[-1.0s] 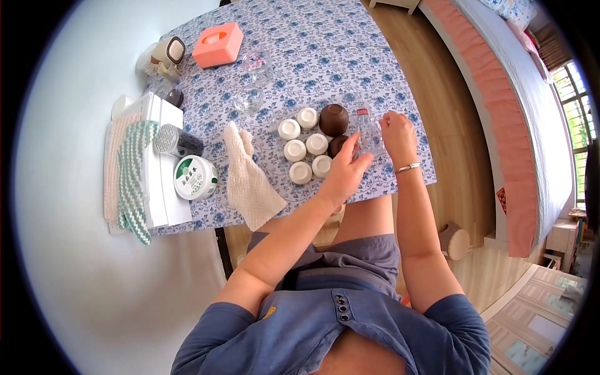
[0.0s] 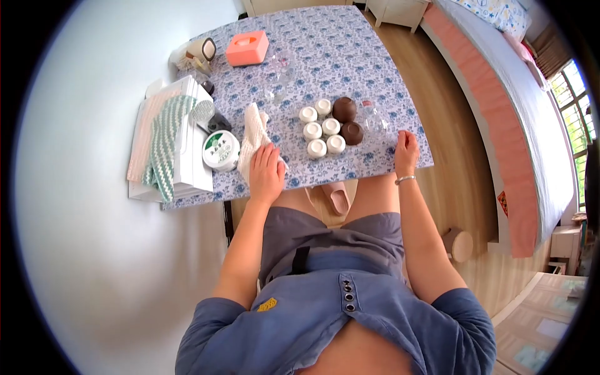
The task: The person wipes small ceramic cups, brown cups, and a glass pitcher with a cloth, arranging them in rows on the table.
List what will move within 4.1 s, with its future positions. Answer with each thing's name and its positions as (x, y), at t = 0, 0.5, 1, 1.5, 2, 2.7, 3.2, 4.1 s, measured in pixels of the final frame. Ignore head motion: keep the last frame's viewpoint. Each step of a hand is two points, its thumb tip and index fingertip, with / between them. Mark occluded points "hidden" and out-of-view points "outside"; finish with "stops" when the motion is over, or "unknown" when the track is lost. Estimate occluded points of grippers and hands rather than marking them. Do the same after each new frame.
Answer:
clear tray loaded with cups: (341, 128) (341, 128) (341, 128) (341, 128) (341, 128) (343, 127) (346, 120) (344, 81)
clear glass pitcher: (376, 123) (376, 123) (376, 123) (376, 123) (376, 123) (376, 123) (376, 123) (365, 70)
left hand: (280, 162)/(277, 150) (281, 161)/(278, 150) (281, 162)/(279, 150) (281, 161)/(279, 151) (281, 163)/(279, 151) (297, 127)/(295, 133) (301, 123)/(299, 130) (313, 96)/(313, 102)
right hand: (402, 133)/(401, 133) (401, 132)/(399, 133) (401, 132)/(400, 135) (401, 132)/(400, 134) (401, 133)/(401, 134) (390, 113)/(393, 124) (390, 108)/(394, 117) (378, 60)/(377, 61)

